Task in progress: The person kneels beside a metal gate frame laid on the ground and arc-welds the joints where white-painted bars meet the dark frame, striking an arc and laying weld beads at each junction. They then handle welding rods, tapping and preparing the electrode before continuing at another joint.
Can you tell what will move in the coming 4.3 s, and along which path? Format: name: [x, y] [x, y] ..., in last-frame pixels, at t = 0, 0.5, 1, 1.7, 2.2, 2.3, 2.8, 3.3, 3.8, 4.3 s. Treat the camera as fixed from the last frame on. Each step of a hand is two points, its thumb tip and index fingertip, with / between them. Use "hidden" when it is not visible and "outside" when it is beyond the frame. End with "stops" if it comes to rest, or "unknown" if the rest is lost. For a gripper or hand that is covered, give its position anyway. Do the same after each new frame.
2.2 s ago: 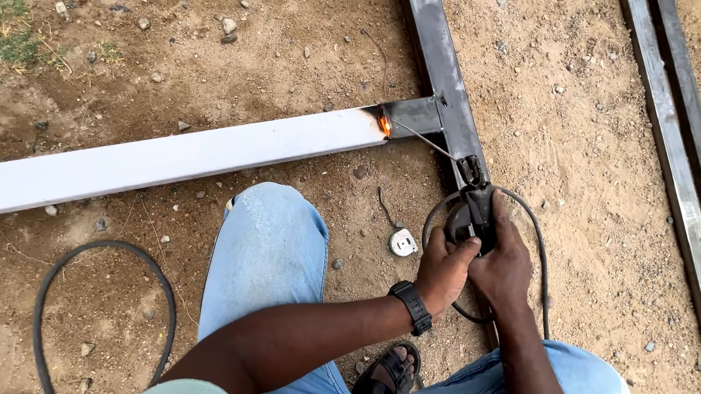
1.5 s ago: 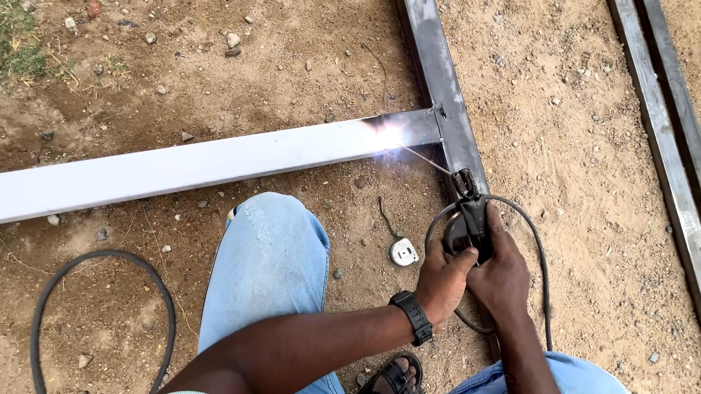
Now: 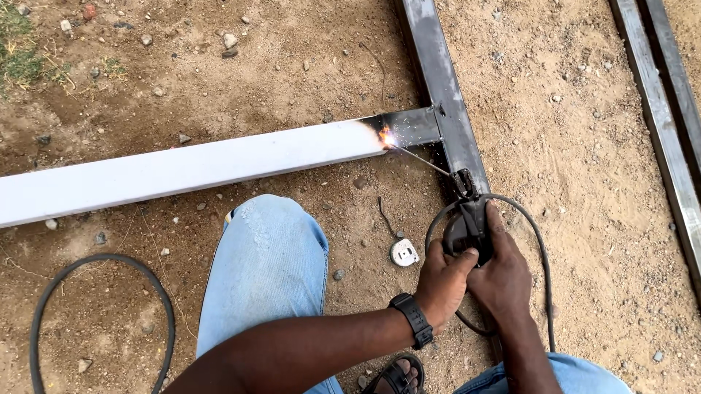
black welding electrode holder with rod: [471, 217] [474, 215] [472, 217] [473, 217] [478, 217] [478, 216] [472, 219] [473, 219] [518, 208] [533, 188]
left hand: [472, 254]/[462, 248] [475, 252]/[465, 248] [473, 253]/[464, 251] [476, 254]/[466, 251] [478, 255]/[467, 252] [477, 254]/[468, 252] [475, 255]/[464, 251] [474, 255]/[464, 250] [507, 266]/[482, 230] [508, 273]/[490, 206]
right hand: [454, 257]/[494, 204] [457, 255]/[497, 203] [453, 257]/[496, 205] [454, 258]/[497, 206] [454, 259]/[500, 208] [454, 259]/[502, 206] [454, 257]/[495, 206] [457, 259]/[494, 207] [477, 247]/[542, 199] [500, 214]/[560, 177]

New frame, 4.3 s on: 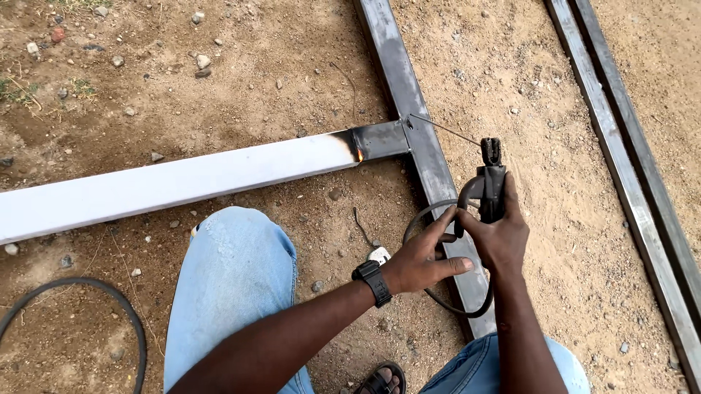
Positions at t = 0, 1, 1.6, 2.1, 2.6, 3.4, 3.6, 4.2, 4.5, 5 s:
black welding electrode holder with rod: [491, 188] [470, 180] [483, 183] [480, 177] [486, 178] [487, 180] [486, 180] [491, 172] [488, 175] [484, 177]
left hand: [470, 267]/[452, 206] [458, 245]/[437, 198] [462, 248]/[443, 206] [456, 242]/[438, 211] [461, 251]/[442, 221] [464, 273]/[449, 248] [465, 274]/[449, 249] [464, 276]/[449, 253] stops
right hand: [462, 214]/[514, 177] [443, 204]/[489, 169] [459, 198]/[494, 173] [451, 202]/[494, 170] [459, 201]/[498, 169] [465, 198]/[500, 169] [463, 199]/[498, 170] [461, 196]/[505, 163] [460, 198]/[501, 165] [457, 200]/[498, 169]

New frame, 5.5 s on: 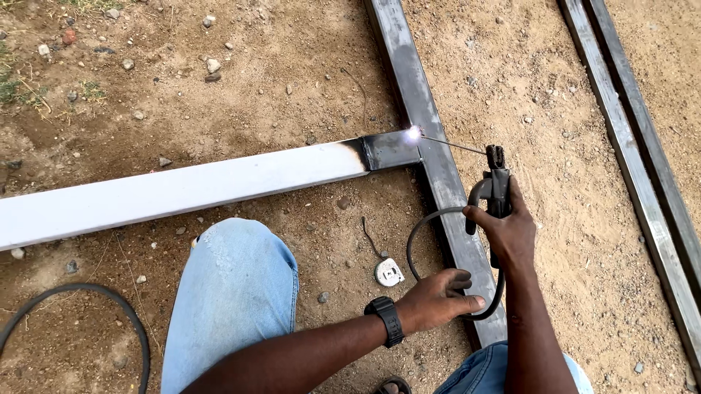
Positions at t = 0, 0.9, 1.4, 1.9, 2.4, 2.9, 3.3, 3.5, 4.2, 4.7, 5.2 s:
left hand: [481, 302]/[464, 274] [483, 310]/[467, 282] [480, 307]/[463, 281] [482, 314]/[465, 287] [482, 315]/[465, 288] [480, 314]/[464, 287] [479, 315]/[462, 288] [476, 317]/[457, 291] [467, 325]/[450, 296] stops

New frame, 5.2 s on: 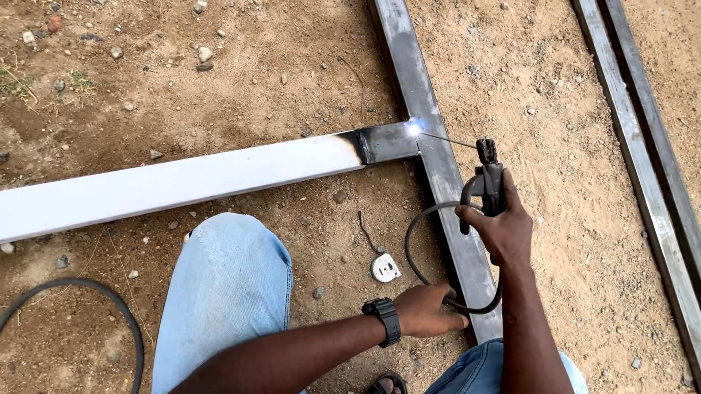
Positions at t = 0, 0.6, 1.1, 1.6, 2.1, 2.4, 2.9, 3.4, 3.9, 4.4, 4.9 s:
left hand: [462, 326]/[446, 297] [463, 327]/[445, 296] [462, 328]/[443, 295] [461, 331]/[443, 297] [459, 335]/[442, 302] [459, 338]/[442, 303] [457, 339]/[441, 307] stops

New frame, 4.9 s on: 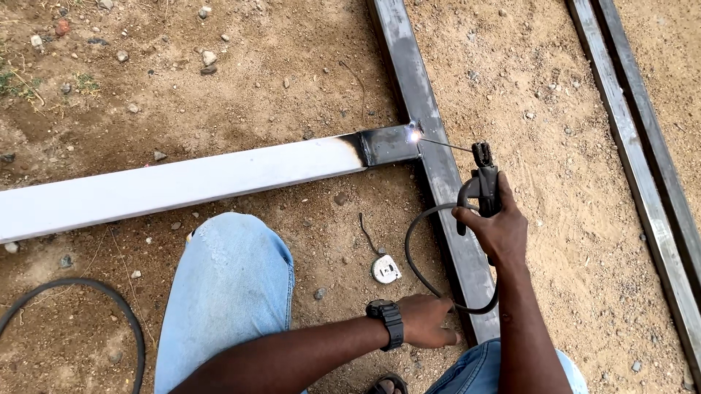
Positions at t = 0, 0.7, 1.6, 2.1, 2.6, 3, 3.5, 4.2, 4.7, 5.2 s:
left hand: [454, 342]/[442, 307] [453, 342]/[439, 313] [446, 348]/[432, 319] [441, 353]/[432, 319] [434, 356]/[430, 320] [431, 357]/[428, 321] [426, 356]/[424, 326] [420, 356]/[420, 327] [416, 354]/[420, 325] [411, 348]/[418, 322]

